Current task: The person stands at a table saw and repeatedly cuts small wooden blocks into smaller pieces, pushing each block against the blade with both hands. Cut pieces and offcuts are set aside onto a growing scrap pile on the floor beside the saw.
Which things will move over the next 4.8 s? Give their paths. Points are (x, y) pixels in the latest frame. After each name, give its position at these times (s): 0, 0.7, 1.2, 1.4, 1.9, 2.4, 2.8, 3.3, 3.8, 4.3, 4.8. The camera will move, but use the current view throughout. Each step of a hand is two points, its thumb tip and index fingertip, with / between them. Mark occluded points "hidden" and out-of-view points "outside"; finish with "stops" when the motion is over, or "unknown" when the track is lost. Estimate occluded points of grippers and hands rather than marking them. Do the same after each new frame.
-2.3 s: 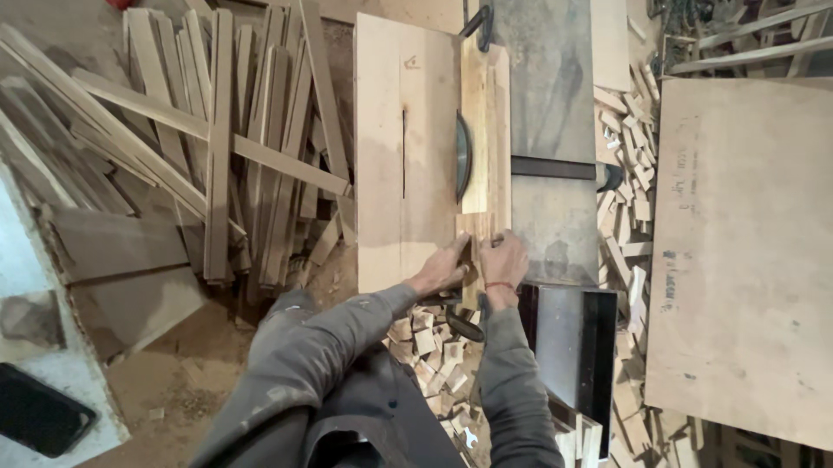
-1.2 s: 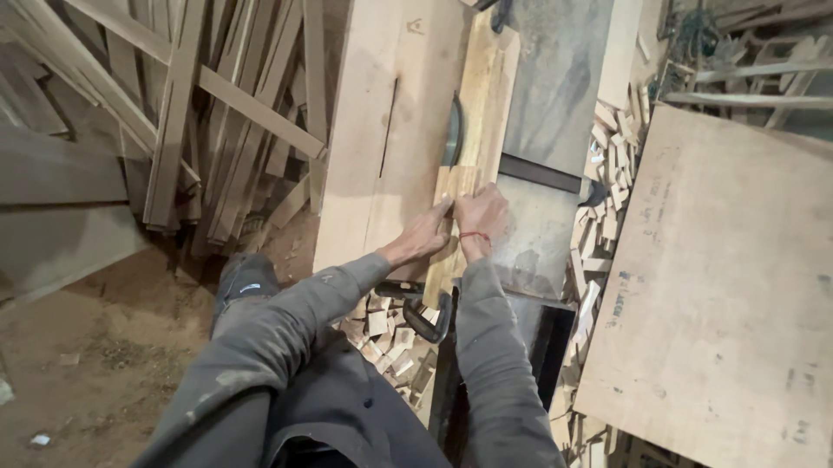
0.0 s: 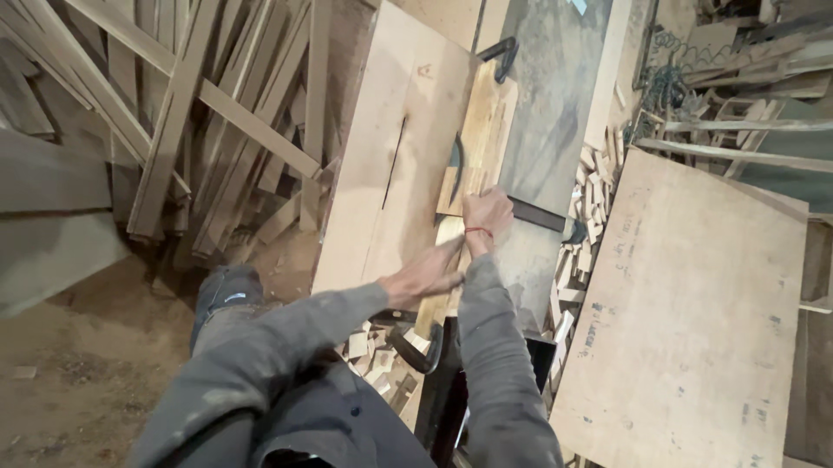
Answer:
reddish-brown wooden block: (474, 190) (421, 304) (422, 205) (413, 234) (423, 304) (443, 257) (448, 242) (456, 227) (460, 219) (468, 196) (434, 315)
left hand: (467, 273)/(471, 227) (397, 309)/(412, 286) (402, 214)/(422, 202) (394, 236)/(417, 229) (402, 282)/(405, 263) (438, 294)/(449, 254) (448, 298)/(452, 256) (459, 280)/(461, 229) (470, 273)/(469, 220) (480, 249)/(473, 194) (418, 324)/(425, 311)
right hand: (477, 191)/(481, 194) (428, 312)/(425, 305) (416, 358)/(425, 345) (415, 366)/(423, 351) (440, 314)/(458, 302) (447, 268)/(459, 272) (447, 252)/(464, 256) (457, 232)/(472, 235) (467, 220)/(478, 223) (466, 195)/(480, 197) (446, 329)/(448, 317)

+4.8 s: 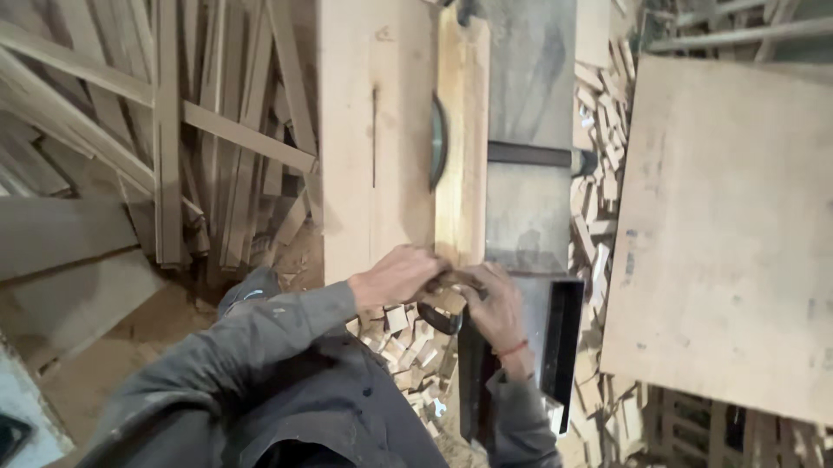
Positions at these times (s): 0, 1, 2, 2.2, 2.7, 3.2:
reddish-brown wooden block: (449, 277) (448, 218) (452, 185) (452, 180) (455, 170) (462, 156)
left hand: (435, 289)/(440, 275) (450, 263)/(449, 226) (462, 234)/(462, 182) (463, 229)/(461, 179) (468, 227)/(461, 171) (452, 237)/(455, 199)
right hand: (463, 288)/(463, 276) (455, 224)/(465, 226) (459, 181)/(473, 182) (460, 179)/(475, 181) (462, 170)/(470, 172) (461, 143)/(477, 149)

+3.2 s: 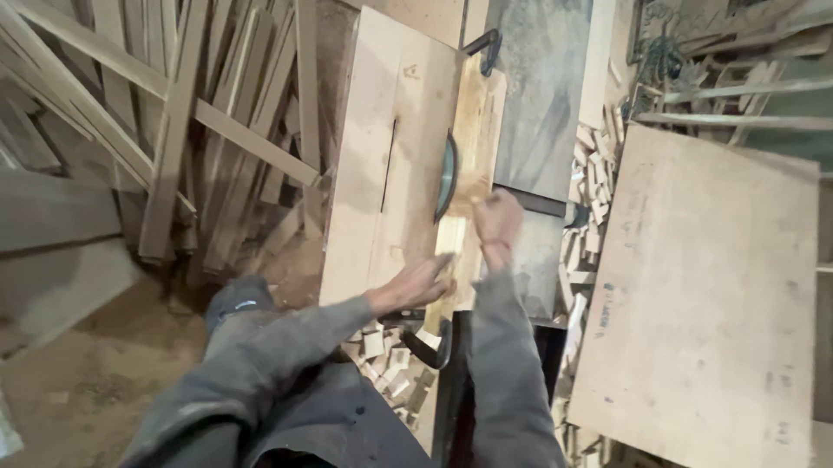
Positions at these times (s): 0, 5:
left hand: (453, 275)/(460, 238) (395, 406)/(406, 391)

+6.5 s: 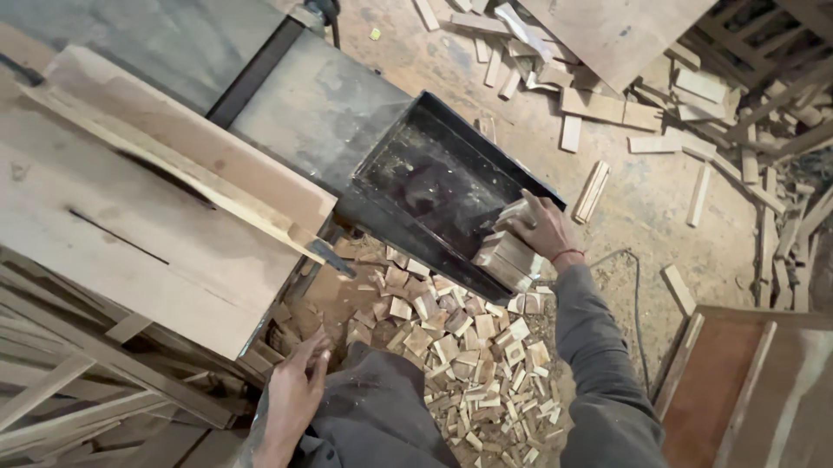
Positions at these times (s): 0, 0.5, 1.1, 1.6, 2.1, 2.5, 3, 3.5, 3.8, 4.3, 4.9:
square wooden block with pale edges: (518, 212) (487, 194) (429, 180) (364, 237) (245, 290) (240, 250) (208, 227) (184, 208) (172, 198) (156, 191) (141, 182)
square striped wooden block: (502, 221) (491, 209) (419, 196) (424, 182) stops
left hand: (324, 355)/(322, 332) (306, 362)/(302, 340) (294, 361)/(290, 340) (290, 337)/(285, 312) (248, 318)/(243, 297) (234, 290)/(230, 276) (229, 247)/(191, 222) (227, 229)/(192, 208) (214, 220)/(180, 200) (202, 208)/(162, 187) (201, 215)/(157, 189)
right hand: (511, 224)/(524, 189) (496, 182)/(519, 155) (411, 184)/(456, 163) (397, 220)/(346, 209) (274, 283)/(271, 257) (260, 247)/(260, 231) (230, 218)/(243, 205) (200, 198)/(212, 187) (188, 187)/(198, 176) (171, 180)/(182, 167) (156, 174)/(165, 158)

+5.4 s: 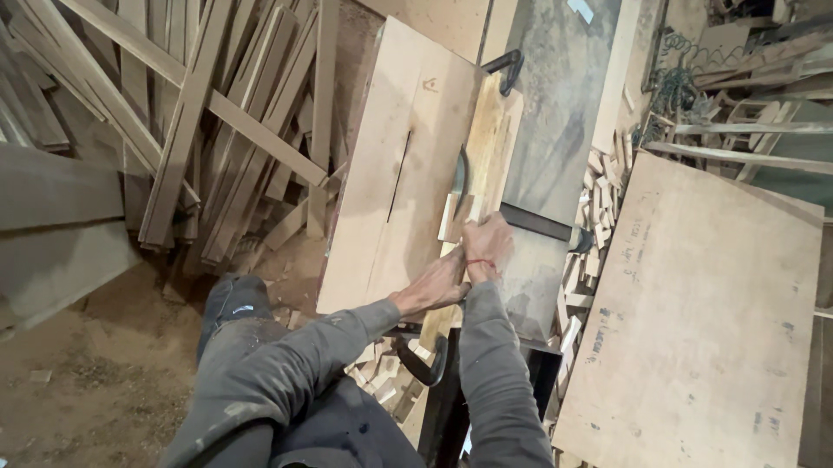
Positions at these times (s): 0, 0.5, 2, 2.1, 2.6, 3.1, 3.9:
square wooden block with pale edges: (469, 216) (472, 201) (365, 304) (369, 357) (424, 334) (449, 295) (455, 269)
thin pale wood offcut: (448, 217) (448, 217) (393, 311) hidden hidden hidden hidden
left hand: (469, 283)/(474, 241) (480, 265)/(478, 222) (367, 339)/(379, 316) (373, 362)/(379, 349) (405, 336)/(405, 336) (432, 328)/(450, 293) (445, 321)/(450, 275)
right hand: (471, 220)/(482, 225) (473, 201)/(484, 206) (429, 398)/(440, 386) (441, 398)/(454, 386) (444, 346)/(450, 335) (455, 288)/(468, 287) (462, 272)/(471, 276)

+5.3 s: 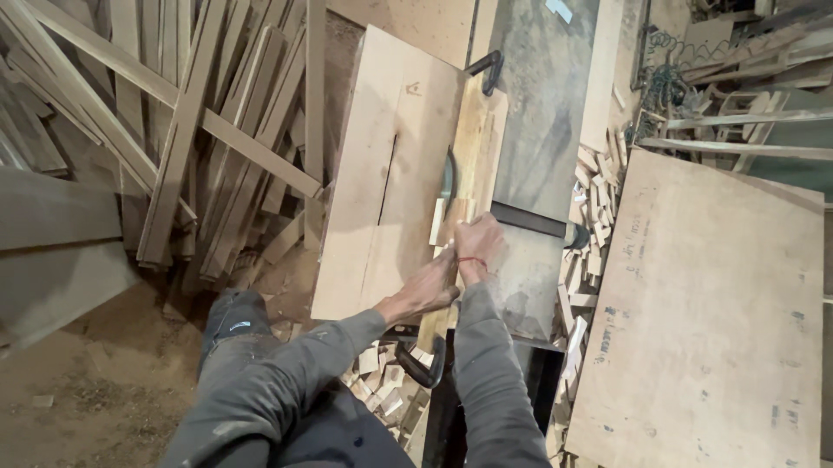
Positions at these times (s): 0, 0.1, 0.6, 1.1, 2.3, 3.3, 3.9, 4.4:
square wooden block with pale edges: (458, 221) (459, 216) (463, 206) (464, 182) (421, 206) (441, 271) (451, 247) (453, 233)
thin pale wood offcut: (437, 221) (438, 219) (437, 200) (437, 200) (426, 251) hidden hidden hidden
left hand: (454, 288)/(457, 240) (456, 287)/(459, 238) (464, 275)/(467, 225) (406, 319)/(418, 292) (415, 210)/(413, 201) (438, 317)/(451, 271) (453, 305)/(455, 257) (460, 290)/(465, 237)
right hand: (461, 221)/(470, 224) (462, 217)/(471, 222) (466, 205)/(474, 210) (469, 172)/(482, 178) (418, 358)/(430, 338) (447, 277)/(459, 282) (456, 249)/(467, 250) (459, 235)/(472, 235)

